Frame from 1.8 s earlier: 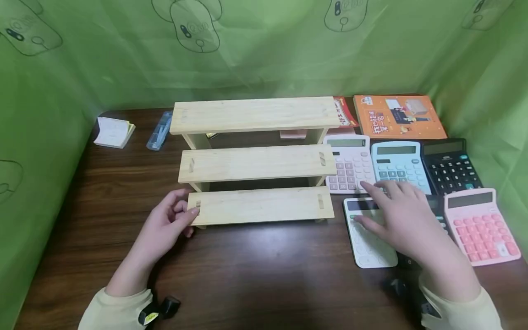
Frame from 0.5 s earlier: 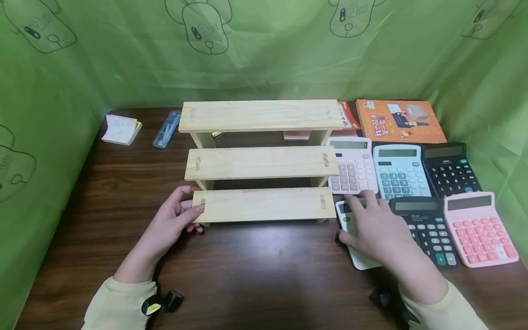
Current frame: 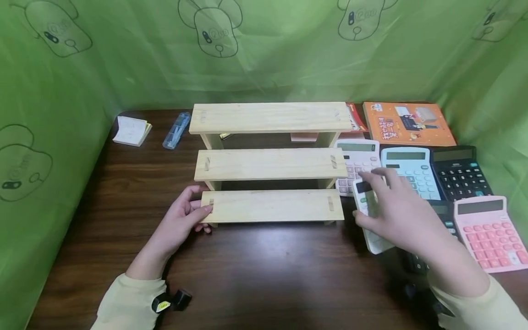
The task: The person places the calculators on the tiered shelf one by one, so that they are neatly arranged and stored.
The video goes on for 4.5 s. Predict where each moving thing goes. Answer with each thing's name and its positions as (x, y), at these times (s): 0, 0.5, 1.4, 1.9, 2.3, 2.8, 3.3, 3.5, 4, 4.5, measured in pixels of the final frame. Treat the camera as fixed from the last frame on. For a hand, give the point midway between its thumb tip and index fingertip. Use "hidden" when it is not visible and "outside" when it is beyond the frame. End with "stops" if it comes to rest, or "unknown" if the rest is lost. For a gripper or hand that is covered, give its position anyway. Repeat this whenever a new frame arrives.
white calculator with green key: (373, 216) (352, 166) (315, 129) (314, 135) (302, 125) (278, 119) (248, 117) (240, 116) (233, 117) (232, 116)
right hand: (357, 193) (341, 140) (303, 124) (305, 145) (305, 147) (283, 143) (255, 137) (245, 136) (239, 141) (295, 139)

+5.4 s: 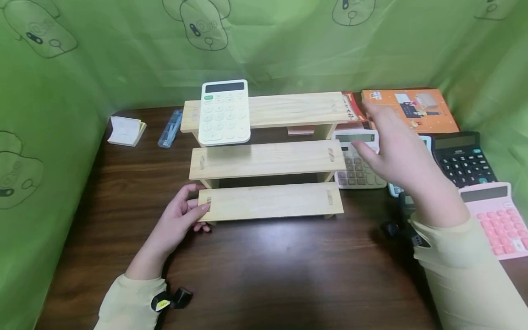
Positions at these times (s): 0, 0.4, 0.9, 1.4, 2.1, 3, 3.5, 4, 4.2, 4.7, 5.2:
pale pink calculator: (360, 159) (360, 159) (356, 157) (354, 158) (357, 159) (374, 136) (391, 113) (348, 101) (348, 100) (341, 102) (328, 101)
right hand: (357, 122) (351, 140) (342, 150) (335, 152) (334, 154) (361, 124) (373, 104) (325, 110) (325, 109) (315, 121) (310, 129)

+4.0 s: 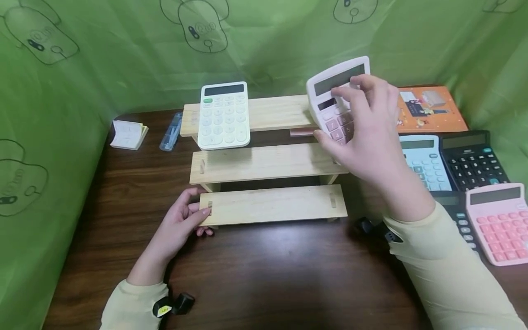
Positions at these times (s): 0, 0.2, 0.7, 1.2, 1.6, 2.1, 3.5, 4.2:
pale pink calculator: (345, 106) (341, 105) (330, 104) (313, 102) (309, 102) (307, 101) (304, 96) (300, 95)
right hand: (327, 112) (326, 110) (316, 123) (311, 131) (307, 133) (306, 131) (304, 129) (303, 126)

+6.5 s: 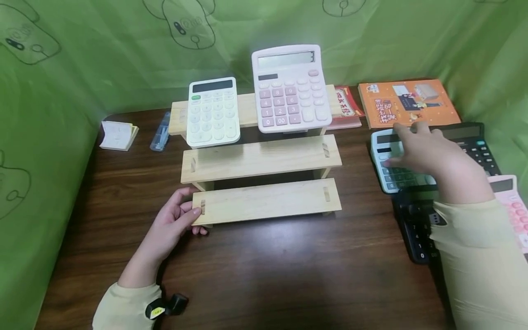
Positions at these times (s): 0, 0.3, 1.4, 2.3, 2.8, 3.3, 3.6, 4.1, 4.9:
light blue calculator: (403, 160) (393, 159) (368, 155) (351, 177) (324, 177) (304, 175) (286, 171) (268, 164) (232, 162)
right hand: (388, 142) (377, 139) (352, 143) (336, 178) (312, 186) (294, 182) (292, 191) (285, 184) (250, 182)

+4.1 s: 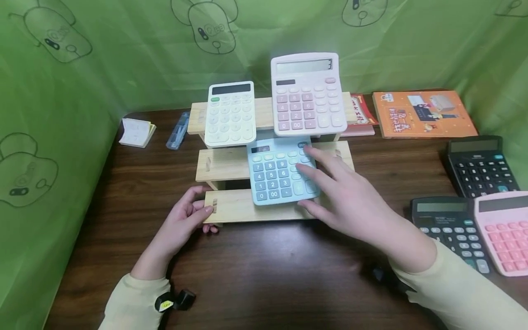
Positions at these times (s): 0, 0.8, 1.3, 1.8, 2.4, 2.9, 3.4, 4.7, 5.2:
light blue calculator: (282, 166) (247, 163) (241, 162) stops
black calculator with grey keys: (450, 234) (450, 234) (450, 234) (450, 234) (450, 234) (450, 234) (450, 234) (422, 234) (409, 225)
right hand: (297, 187) (264, 183) (259, 183) (259, 183) (286, 191) (353, 195) (430, 200) (399, 211) (382, 204)

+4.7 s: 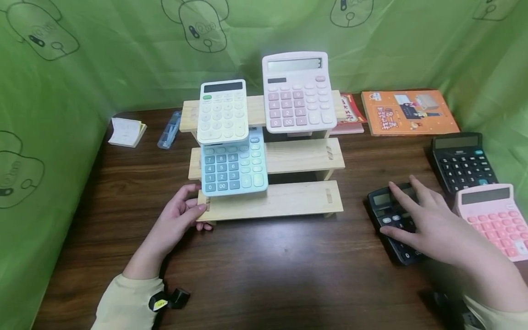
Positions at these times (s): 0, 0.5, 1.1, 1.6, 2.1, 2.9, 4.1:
black calculator with grey keys: (408, 223) (395, 215) (340, 179) (330, 173) (327, 171) (320, 168) (312, 163)
right hand: (387, 206) (371, 199) (332, 172) (321, 180) (311, 176) (300, 191) (300, 187)

